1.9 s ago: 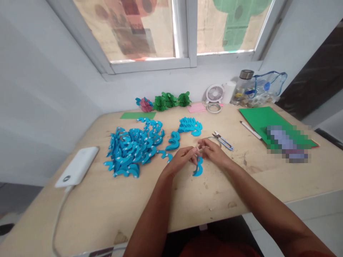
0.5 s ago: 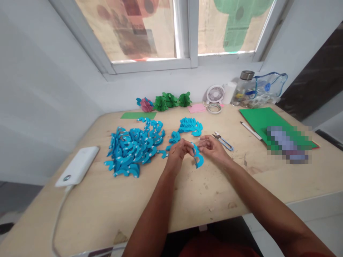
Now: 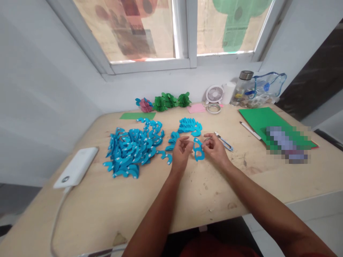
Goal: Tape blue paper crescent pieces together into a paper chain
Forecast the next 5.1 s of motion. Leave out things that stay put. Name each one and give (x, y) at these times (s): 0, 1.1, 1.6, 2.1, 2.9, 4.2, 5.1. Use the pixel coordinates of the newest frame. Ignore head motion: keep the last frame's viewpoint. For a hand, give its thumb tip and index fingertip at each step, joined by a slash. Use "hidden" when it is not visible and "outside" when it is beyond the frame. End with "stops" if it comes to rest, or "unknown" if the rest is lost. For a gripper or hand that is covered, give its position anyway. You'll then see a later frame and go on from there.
left hand: (193, 143)/(190, 139) (197, 145)/(194, 143) (193, 145)/(191, 142) (193, 145)/(191, 141) (194, 145)/(191, 140) (195, 144)/(191, 140) (198, 147)/(193, 139)
right hand: (203, 147)/(204, 138) (201, 145)/(203, 138) (199, 147)/(201, 150) (199, 152)/(200, 154) (200, 152)/(200, 155) (200, 152)/(199, 155) (200, 148)/(199, 152)

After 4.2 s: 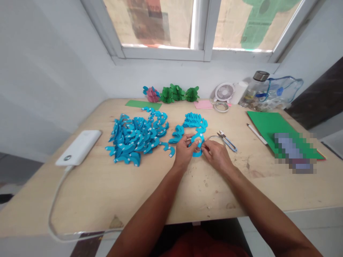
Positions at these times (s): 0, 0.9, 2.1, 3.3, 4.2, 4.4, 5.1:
blue paper crescent piece: (198, 145) (200, 142) (199, 140) (198, 142) (204, 141) (203, 145) (200, 140)
left hand: (201, 140)/(197, 136) (203, 144)/(198, 136) (201, 142)/(196, 133) (196, 145)/(198, 135) (200, 138)/(202, 136) (202, 140)/(202, 139) (198, 141)/(197, 138)
right hand: (204, 149)/(203, 152) (204, 145)/(203, 150) (209, 143)/(207, 143) (213, 138)/(212, 139) (217, 134)/(216, 136) (212, 137)/(212, 139) (220, 133)/(220, 134)

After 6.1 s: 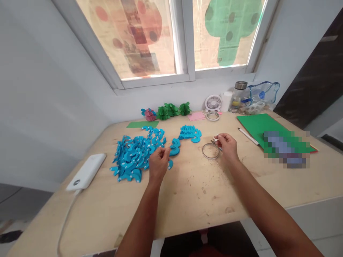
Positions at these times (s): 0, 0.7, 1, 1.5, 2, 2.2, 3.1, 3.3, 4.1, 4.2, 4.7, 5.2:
blue paper crescent piece: (175, 151) (175, 151) (176, 151) (188, 150) (201, 157) (197, 150) (198, 159) (196, 161) (193, 163) stops
left hand: (169, 150)/(169, 155) (173, 156)/(174, 154) (173, 156)/(174, 153) (185, 156)/(186, 152) (199, 164)/(200, 157) (198, 153)/(196, 150) (201, 153)/(201, 152) (199, 152)/(199, 154) (198, 153)/(197, 154) stops
right hand: (218, 135)/(218, 136) (216, 136)/(216, 137) (215, 138)/(215, 138) (206, 142)/(206, 144) (203, 145)/(203, 147) (202, 146)/(202, 148) (200, 147)/(200, 150) (199, 149)/(199, 151) (199, 150)/(198, 152) stops

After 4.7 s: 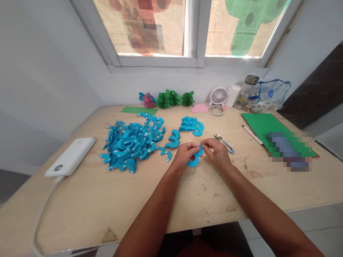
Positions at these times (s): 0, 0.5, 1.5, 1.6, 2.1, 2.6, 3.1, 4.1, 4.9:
right hand: (203, 146)/(201, 148) (203, 147)/(200, 149) (203, 147)/(200, 149) (203, 147)/(200, 149) (203, 147)/(199, 149) (203, 148)/(198, 148) (203, 145)/(202, 148) (221, 135)/(218, 136) (223, 138)/(220, 135)

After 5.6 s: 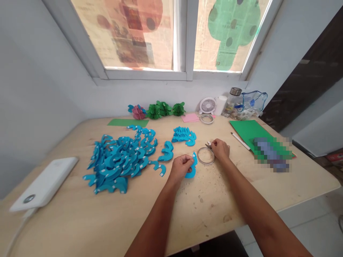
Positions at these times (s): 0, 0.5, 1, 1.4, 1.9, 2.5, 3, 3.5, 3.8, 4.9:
blue paper crescent piece: (193, 167) (193, 167) (191, 165) (188, 161) (190, 160) (191, 159) stops
left hand: (195, 161)/(194, 163) (195, 160)/(193, 162) (193, 157)/(191, 160) (188, 153)/(186, 155) (189, 154)/(189, 155) stops
right hand: (213, 144)/(212, 146) (214, 143)/(213, 145) (213, 139)/(212, 141) (195, 154)/(193, 156) (195, 152)/(191, 155) (196, 150)/(193, 153) (193, 152)/(192, 156) stops

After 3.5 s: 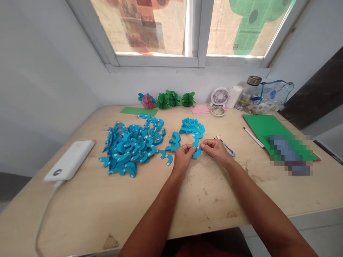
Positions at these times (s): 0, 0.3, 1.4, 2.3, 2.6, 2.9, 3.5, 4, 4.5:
right hand: (200, 146)/(200, 150) (200, 146)/(200, 150) (200, 147)/(199, 151) (199, 147)/(200, 150) (203, 145)/(203, 148) (221, 138)/(219, 139) (222, 140)/(220, 140) (220, 138)/(219, 139) (222, 137)/(220, 139)

